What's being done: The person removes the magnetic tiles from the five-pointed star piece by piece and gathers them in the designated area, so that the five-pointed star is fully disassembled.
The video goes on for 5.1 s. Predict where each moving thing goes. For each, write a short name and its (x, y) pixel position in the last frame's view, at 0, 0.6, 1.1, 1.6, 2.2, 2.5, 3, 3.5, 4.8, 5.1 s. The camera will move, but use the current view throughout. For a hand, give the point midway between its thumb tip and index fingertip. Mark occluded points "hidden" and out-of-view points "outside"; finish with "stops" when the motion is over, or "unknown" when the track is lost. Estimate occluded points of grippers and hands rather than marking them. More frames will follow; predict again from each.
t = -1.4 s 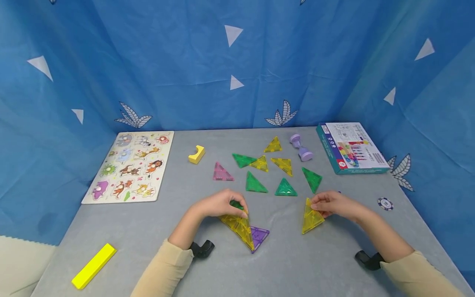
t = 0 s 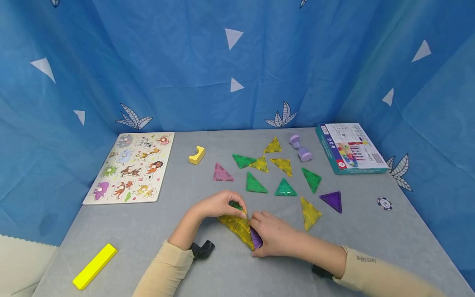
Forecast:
purple triangular magnetic tile: (256, 238) (275, 182) (252, 143) stops
yellow triangular magnetic tile: (246, 234) (246, 234) (246, 234) (246, 234) (246, 234) (249, 230) (255, 215) (257, 216) (271, 217) (271, 217)
green triangular magnetic tile: (235, 206) (235, 206) (235, 206) (235, 206) (235, 206) (236, 204) (226, 220) (229, 222) stops
left hand: (246, 218) (244, 220) (245, 221) (247, 221) (246, 220) (247, 216) (238, 214) (239, 216) (239, 215) (235, 218)
right hand: (251, 246) (270, 185) (251, 146) (245, 142) (252, 213) (251, 230) (253, 215) (254, 215) (242, 224) (246, 222)

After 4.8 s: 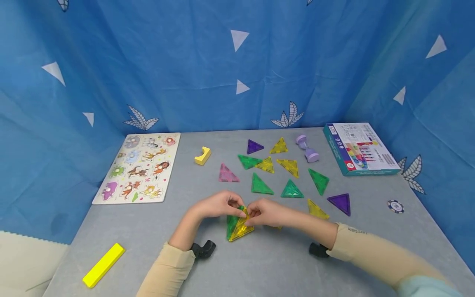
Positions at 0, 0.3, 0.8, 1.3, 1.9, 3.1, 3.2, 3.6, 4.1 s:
yellow triangular magnetic tile: (242, 228) (245, 226) (252, 219) (234, 185) (226, 201) stops
green triangular magnetic tile: (232, 224) (234, 225) (235, 230) (233, 233) (233, 236) (202, 183) stops
yellow triangular magnetic tile: hidden hidden (242, 230) (242, 230) (242, 230) (238, 151) (235, 151) (229, 151) (230, 152)
left hand: (243, 217) (239, 219) (231, 224) (228, 231) (227, 236) (196, 182) (196, 183) (195, 182) (194, 179)
right hand: (247, 226) (251, 224) (260, 216) (239, 186) (239, 200) (242, 150) (239, 149) (234, 145) (235, 144)

